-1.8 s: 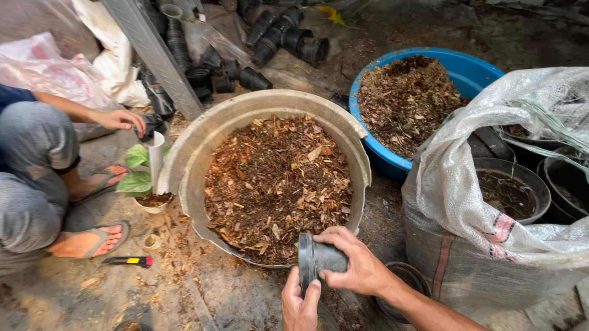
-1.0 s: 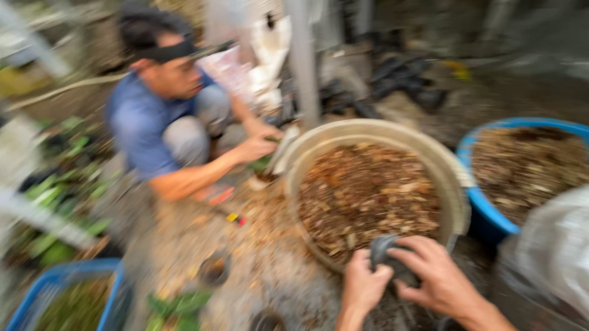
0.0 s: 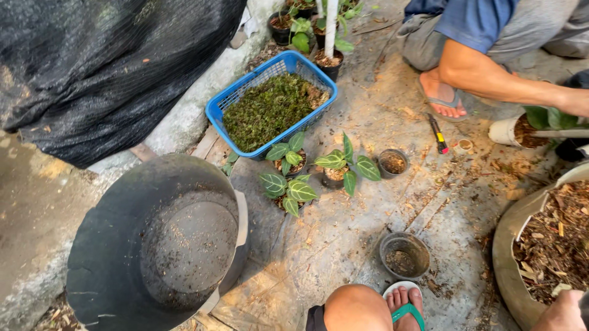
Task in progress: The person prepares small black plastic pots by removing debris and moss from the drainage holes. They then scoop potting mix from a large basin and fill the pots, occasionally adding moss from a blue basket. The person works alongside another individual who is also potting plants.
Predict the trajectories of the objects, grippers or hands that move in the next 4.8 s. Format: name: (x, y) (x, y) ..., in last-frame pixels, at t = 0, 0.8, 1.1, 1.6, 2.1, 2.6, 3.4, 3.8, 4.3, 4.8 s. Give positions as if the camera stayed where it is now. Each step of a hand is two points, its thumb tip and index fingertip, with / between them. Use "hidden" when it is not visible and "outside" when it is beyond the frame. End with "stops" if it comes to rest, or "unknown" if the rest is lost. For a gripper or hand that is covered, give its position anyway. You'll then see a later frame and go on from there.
small black plastic pot: (585, 307) outside outside (560, 296) (386, 216) (302, 219) (268, 216) (276, 206) (286, 195) (311, 178)
small clump of green moss: hidden hidden hidden hidden hidden hidden hidden (264, 80) (266, 77) (337, 104)
left hand: outside/(570, 303) outside/(578, 303) outside (562, 267)/(546, 285) (384, 198)/(375, 206) (298, 206)/(291, 217) (250, 210)/(256, 210) unknown
right hand: (531, 288)/(553, 271) outside outside outside/(574, 285) (493, 267)/(499, 254) (377, 170)/(378, 169) (257, 101)/(248, 92) (263, 84)/(260, 78) (270, 76)/(270, 74) (346, 105)/(341, 100)

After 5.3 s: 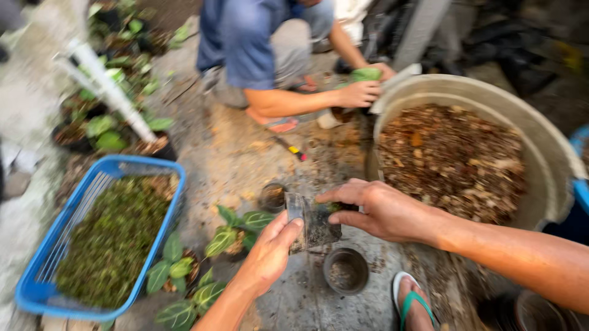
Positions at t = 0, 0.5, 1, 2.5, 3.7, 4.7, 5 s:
small black plastic pot: (314, 223) (369, 235) (398, 203) (420, 176) (426, 174) (442, 175) (432, 167)
small clump of green moss: (331, 209) (373, 201) (407, 195) (431, 164) (438, 160) hidden hidden
left hand: (295, 223)/(286, 215) (349, 221)/(350, 214) (390, 198)/(398, 197) (420, 181)/(424, 183) (432, 192)/(430, 195) (417, 170)/(426, 172) (404, 168)/(411, 165)
right hand: (334, 222)/(318, 199) (378, 231)/(367, 210) (408, 206)/(404, 183) (440, 172)/(439, 163) (446, 171)/(445, 160) (438, 207)/(434, 188) (448, 205)/(448, 188)

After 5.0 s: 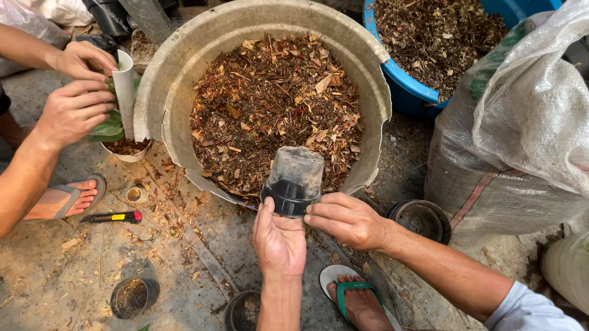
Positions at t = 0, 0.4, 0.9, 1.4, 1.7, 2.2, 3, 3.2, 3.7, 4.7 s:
small black plastic pot: (294, 180) (289, 182) (285, 183) (275, 196) (277, 199) (277, 213) (317, 242) (320, 246) (312, 227) (317, 230)
small clump of green moss: hidden (303, 213) (305, 214) (305, 219) (309, 221) (306, 216) (301, 208) (293, 225) (300, 226) (313, 228)
left hand: (265, 201)/(272, 191) (263, 206)/(275, 193) (262, 211)/(273, 194) (259, 216)/(263, 200) (256, 210)/(263, 195) (269, 208)/(278, 197) (277, 223)/(283, 233) (279, 221)/(288, 234) (283, 220)/(289, 229) (289, 217)/(296, 225)
right hand: (320, 226)/(307, 215) (315, 218)/(307, 209) (318, 215)/(311, 206) (323, 206)/(315, 202) (328, 212)/(317, 208) (330, 208)/(321, 206) (314, 206)/(305, 200) (306, 224)/(296, 219) (325, 235)/(306, 226) (328, 225)/(313, 222)

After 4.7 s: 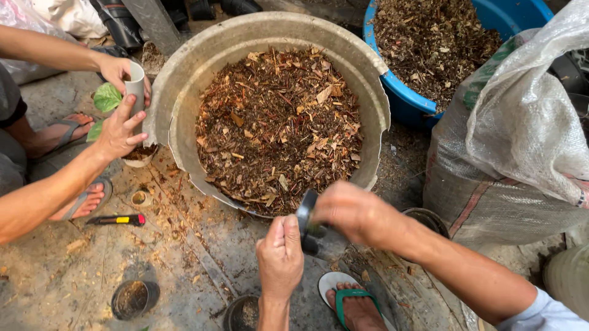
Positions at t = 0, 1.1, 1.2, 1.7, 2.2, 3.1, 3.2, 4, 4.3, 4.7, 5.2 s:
small black plastic pot: (318, 230) (313, 238) (307, 239) (284, 227) (283, 227) (282, 224) (282, 222) (287, 215) (284, 216) (292, 207) (281, 204)
small clump of green moss: (314, 226) (307, 221) (315, 212) (307, 216) (298, 215) hidden hidden (285, 247) (286, 232) (291, 216) (298, 228)
left hand: (290, 216)/(297, 225) (272, 219)/(285, 228) (262, 219)/(277, 222) (252, 221)/(265, 216) (257, 224)/(268, 220) (247, 216)/(257, 230) (251, 216)/(261, 228) (255, 210)/(266, 225) (254, 215)/(271, 222) (256, 225)/(270, 215) (253, 227)/(265, 215)
right hand: (328, 224)/(314, 220) (319, 221)/(312, 216) (322, 213)/(315, 209) (316, 223)/(309, 215) (309, 220)/(303, 214) (309, 237)/(289, 229) (306, 233)/(286, 226) (307, 257)/(287, 243) (310, 238)/(290, 226) (308, 231)/(293, 220) (311, 232)/(298, 224)

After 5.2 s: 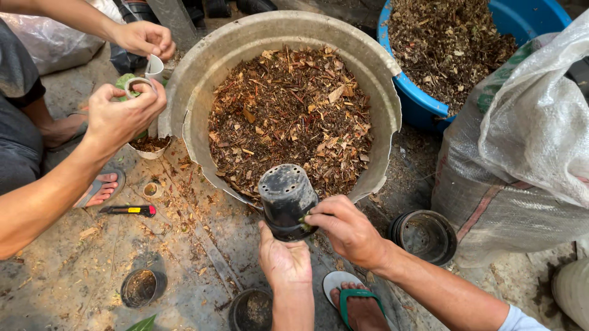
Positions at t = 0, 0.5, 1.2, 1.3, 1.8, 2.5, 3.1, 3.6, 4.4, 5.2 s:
small black plastic pot: (288, 201) (279, 208) (280, 227) (281, 228) (301, 237) (296, 241) (311, 242) (308, 228) (299, 231) (291, 216)
small clump of green moss: (306, 224) (298, 234) (306, 208) (305, 207) (299, 223) (309, 241) (289, 222) (293, 207) (314, 241) (308, 222)
left hand: (260, 223)/(272, 211) (262, 218)/(270, 204) (254, 231)/(262, 218) (248, 230)/(261, 222) (256, 223)/(267, 228) (252, 224)/(262, 233) (278, 222)/(285, 226) (273, 222)/(281, 225) (264, 219)/(274, 230) (265, 223)/(274, 213)
right hand: (318, 229)/(306, 220) (316, 225)/(307, 219) (311, 212)/(306, 204) (309, 209)/(303, 203) (309, 222)/(301, 221) (321, 244)/(312, 243) (305, 224)/(290, 216) (302, 214)/(293, 209) (333, 234)/(313, 231) (316, 225)/(313, 216)

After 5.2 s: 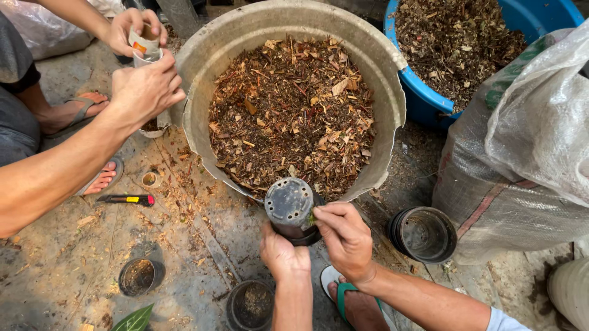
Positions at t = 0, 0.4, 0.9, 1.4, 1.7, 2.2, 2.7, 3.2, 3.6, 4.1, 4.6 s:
small black plastic pot: (294, 211) (298, 205) (297, 202) (294, 205) (292, 206) (301, 200) (294, 210) (290, 210) (296, 214) (298, 202) (299, 196)
small clump of green moss: (312, 218) (308, 218) (314, 200) (302, 234) (297, 238) (306, 213) (303, 211) (300, 198) (287, 197) (305, 228) (330, 178)
left hand: (267, 218)/(277, 207) (273, 215)/(283, 205) (272, 210)/(282, 197) (272, 212)/(282, 198) (266, 212)/(278, 199) (267, 218)/(279, 212) (253, 221)/(272, 220) (267, 219)/(280, 225) (289, 219)/(293, 217) (290, 215)/(293, 210) (321, 227)/(322, 216)
right hand: (319, 221)/(317, 211) (313, 214)/(311, 211) (319, 205)/(316, 201) (318, 215)/(312, 213) (313, 220)/(305, 218) (315, 214)/(311, 213) (315, 216)/(307, 211) (314, 212)/(305, 208) (301, 196)/(295, 190) (319, 228)/(310, 223) (331, 185)/(328, 180)

